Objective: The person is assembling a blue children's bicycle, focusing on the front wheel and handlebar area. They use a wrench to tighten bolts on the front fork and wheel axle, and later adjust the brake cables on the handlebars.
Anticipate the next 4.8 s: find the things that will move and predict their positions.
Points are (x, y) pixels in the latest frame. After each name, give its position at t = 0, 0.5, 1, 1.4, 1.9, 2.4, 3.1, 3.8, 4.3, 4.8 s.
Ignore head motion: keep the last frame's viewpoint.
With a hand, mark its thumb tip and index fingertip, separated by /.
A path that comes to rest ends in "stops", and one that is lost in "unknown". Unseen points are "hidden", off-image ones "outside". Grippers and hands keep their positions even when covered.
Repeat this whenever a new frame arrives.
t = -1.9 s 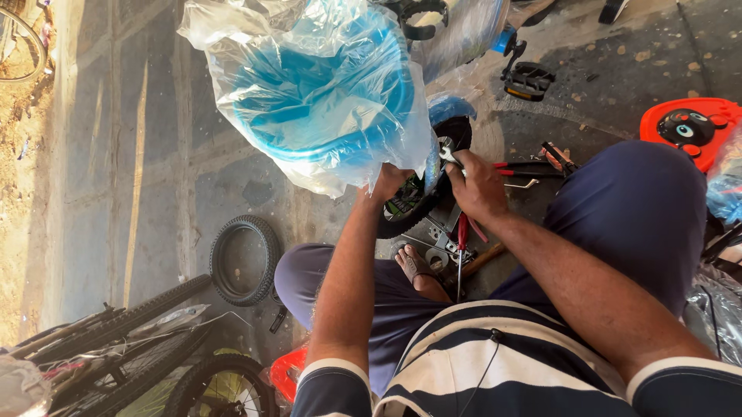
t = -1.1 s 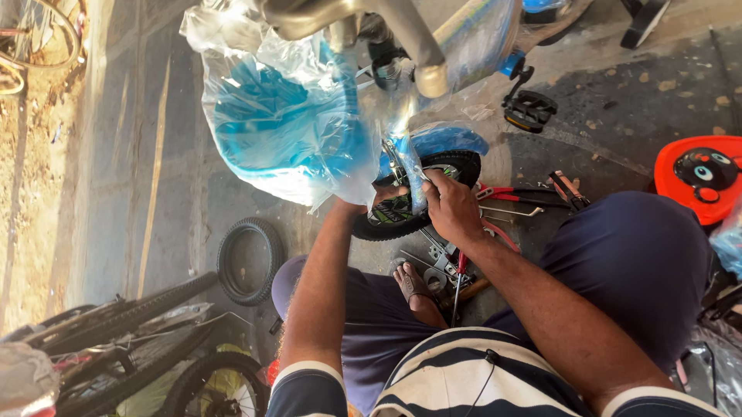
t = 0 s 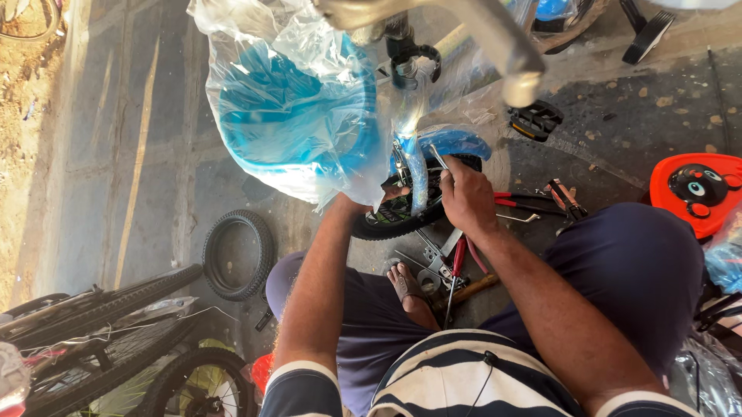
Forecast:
blue children's bicycle with basket: (415, 102) (435, 79) (446, 78) (445, 68) (445, 72) (448, 78) (443, 76) (445, 81) stops
small silver wrench: (439, 159) (410, 193) (417, 182) (423, 173) (425, 171) (425, 180) (424, 167) (426, 176) (433, 171) (468, 106)
left hand: (406, 194)/(385, 164) (398, 185)/(392, 163) (398, 185)/(383, 146) (398, 183)/(395, 175) (401, 186)/(394, 179) (415, 184)/(411, 166) (404, 197)/(401, 175) (405, 156)/(393, 132) (405, 157)/(390, 132) (405, 162)/(388, 137)
right hand: (442, 170)/(441, 159) (413, 203)/(417, 194) (418, 178)/(423, 172) (408, 175)/(412, 166) (412, 171)/(414, 167) (416, 174)/(416, 168) (410, 168)/(406, 158) (419, 176)/(415, 164) (416, 171)/(423, 162) (440, 105)/(444, 117)

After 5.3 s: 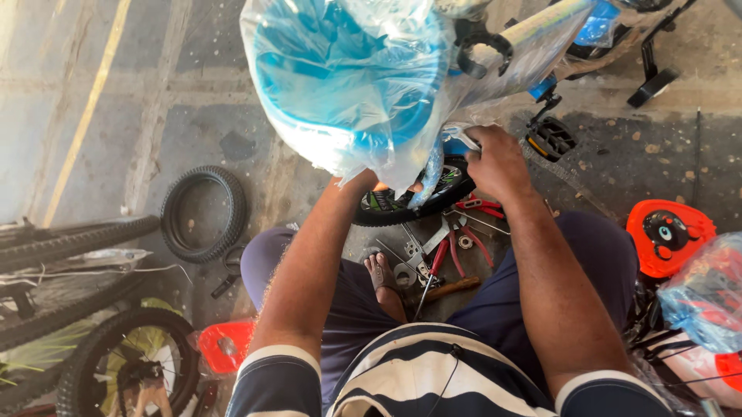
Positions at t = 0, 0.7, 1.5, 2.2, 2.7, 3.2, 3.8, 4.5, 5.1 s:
blue children's bicycle with basket: (470, 87) (459, 87) (456, 85) (458, 85) (458, 87) (456, 89) (451, 88) (453, 97) (428, 77)
small silver wrench: (466, 139) (441, 138) (447, 147) (447, 150) (452, 134) (461, 148) (442, 150) (448, 206) (452, 246)
left hand: (406, 174)/(398, 143) (421, 153)/(408, 119) (423, 153)/(407, 118) (423, 151)/(404, 115) (419, 157)/(402, 118) (419, 167)/(404, 125) (421, 171)/(406, 127) (426, 170)/(406, 124) (422, 181)/(411, 129)
right hand: (469, 148)/(470, 128) (441, 142)/(445, 143) (451, 163)/(454, 137) (452, 161)/(450, 133) (452, 140)/(454, 130) (466, 160)/(467, 142) (444, 162)/(449, 137) (454, 168)/(451, 151) (431, 268)/(433, 265)

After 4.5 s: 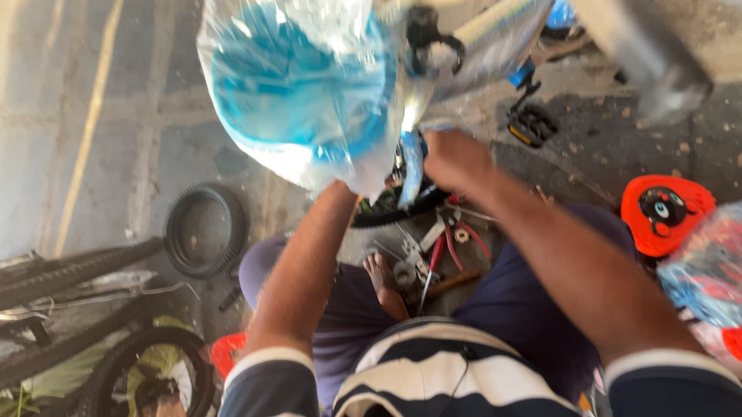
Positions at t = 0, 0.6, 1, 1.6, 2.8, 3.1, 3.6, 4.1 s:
blue children's bicycle with basket: (423, 83) (406, 80) (450, 85) (457, 109) (451, 113) (450, 111) (445, 90) (428, 81)
small silver wrench: (437, 193) (449, 232) hidden hidden hidden hidden hidden hidden
plastic-wrapped carrier with orange panda guards: (705, 261) (705, 261) (705, 261) (705, 261) (705, 261) (705, 261) (705, 261) (721, 156)
left hand: (409, 160)/(381, 118) (406, 172)/(387, 122) (369, 227)/(337, 195) (375, 223)/(363, 208) (373, 236)/(362, 213) (371, 238)/(359, 216) (373, 235)/(362, 213) (362, 230)/(349, 214)
right hand: (435, 154)/(430, 137) (432, 257)/(434, 254) (605, 340)/(618, 331) (555, 398)/(552, 390) (562, 374)/(562, 369) (559, 364)/(558, 359) (610, 337)/(623, 334) (650, 213)/(686, 206)

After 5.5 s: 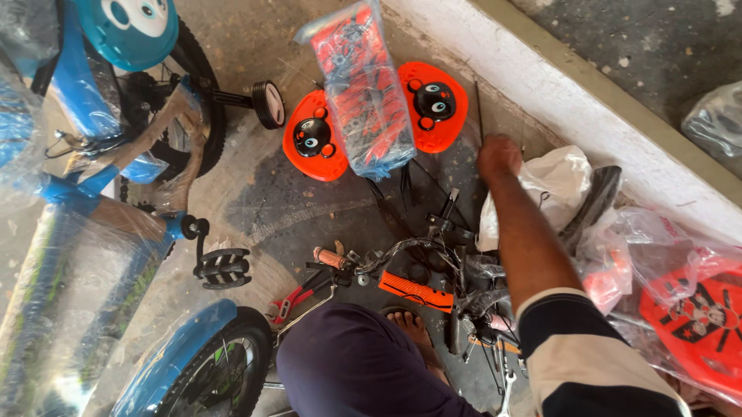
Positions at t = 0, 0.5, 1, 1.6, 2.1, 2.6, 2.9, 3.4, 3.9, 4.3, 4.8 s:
blue children's bicycle with basket: hidden (44, 378) (46, 414) stops
black brake cable: (480, 125) (510, 150) (488, 259) (433, 275) (420, 258) (435, 250) (400, 310) outside outside outside outside
right hand: (488, 142)/(489, 142) (507, 149)/(521, 135) (476, 268)/(472, 257) (498, 344)/(499, 337) (477, 276)/(471, 273) (479, 277)/(477, 268) (488, 260)/(497, 251) (370, 375)/(365, 365) (339, 369)/(318, 354) (338, 396)/(295, 372) outside

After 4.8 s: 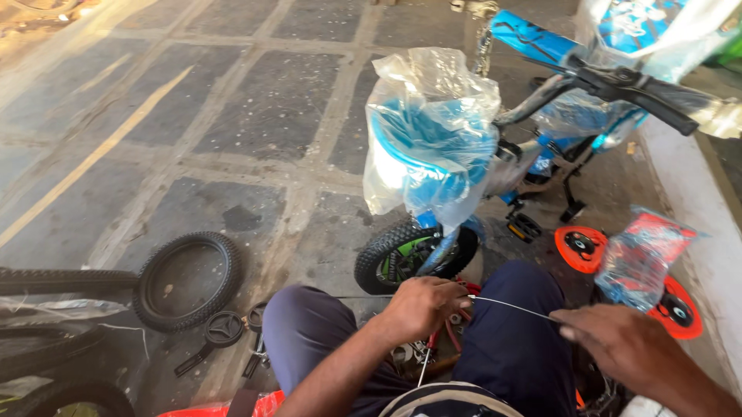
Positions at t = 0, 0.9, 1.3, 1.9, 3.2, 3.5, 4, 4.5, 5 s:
blue children's bicycle with basket: (510, 168) (510, 168) (507, 159) (548, 150) (544, 153) (546, 141) (548, 142) (552, 139) (562, 121)
black brake cable: (473, 298) (493, 261) outside outside (666, 155) (566, 112) (606, 102) (646, 139) (601, 104)
left hand: (468, 316)/(473, 303) (494, 257)/(487, 242) (405, 256)/(380, 224) (463, 320)/(446, 289) (458, 71)/(465, 19) (468, 56)/(472, 17) (461, 57)/(465, 23) (456, 50)/(468, 10) (479, 70)/(487, 24)
right hand: (553, 332)/(543, 303) (484, 293)/(476, 280) (707, 169)/(724, 149) outside (479, 80)/(492, 91) (467, 70)/(479, 80) (498, 73)/(499, 70) (537, 71)/(536, 57) (567, 101)/(566, 82)

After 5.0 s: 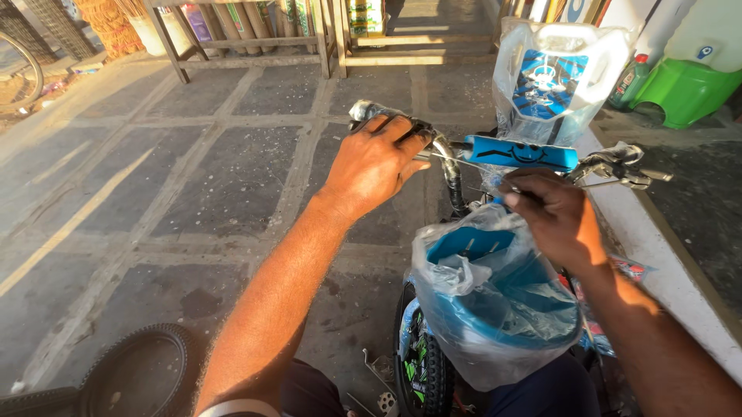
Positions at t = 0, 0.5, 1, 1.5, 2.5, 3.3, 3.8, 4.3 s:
blue children's bicycle with basket: (504, 208) (525, 222) (540, 217) (533, 209) (497, 221) (463, 237) stops
black brake cable: (533, 199) (537, 198) (562, 189) (590, 258) (468, 190) (425, 237) (425, 229) (438, 231)
left hand: (425, 171)/(427, 134) (429, 169)/(432, 141) (432, 161)/(454, 144) (416, 133)/(423, 121) (323, 151)/(308, 143) (399, 312)/(394, 304) (443, 270)/(433, 265) (398, 308)/(388, 300)
right hand: (504, 194)/(501, 179) (458, 161)/(458, 157) (463, 158)/(468, 144) (616, 307)/(613, 285) (440, 278)/(438, 272) (431, 288)/(426, 281) (428, 317)/(421, 312) (421, 263)/(420, 263)

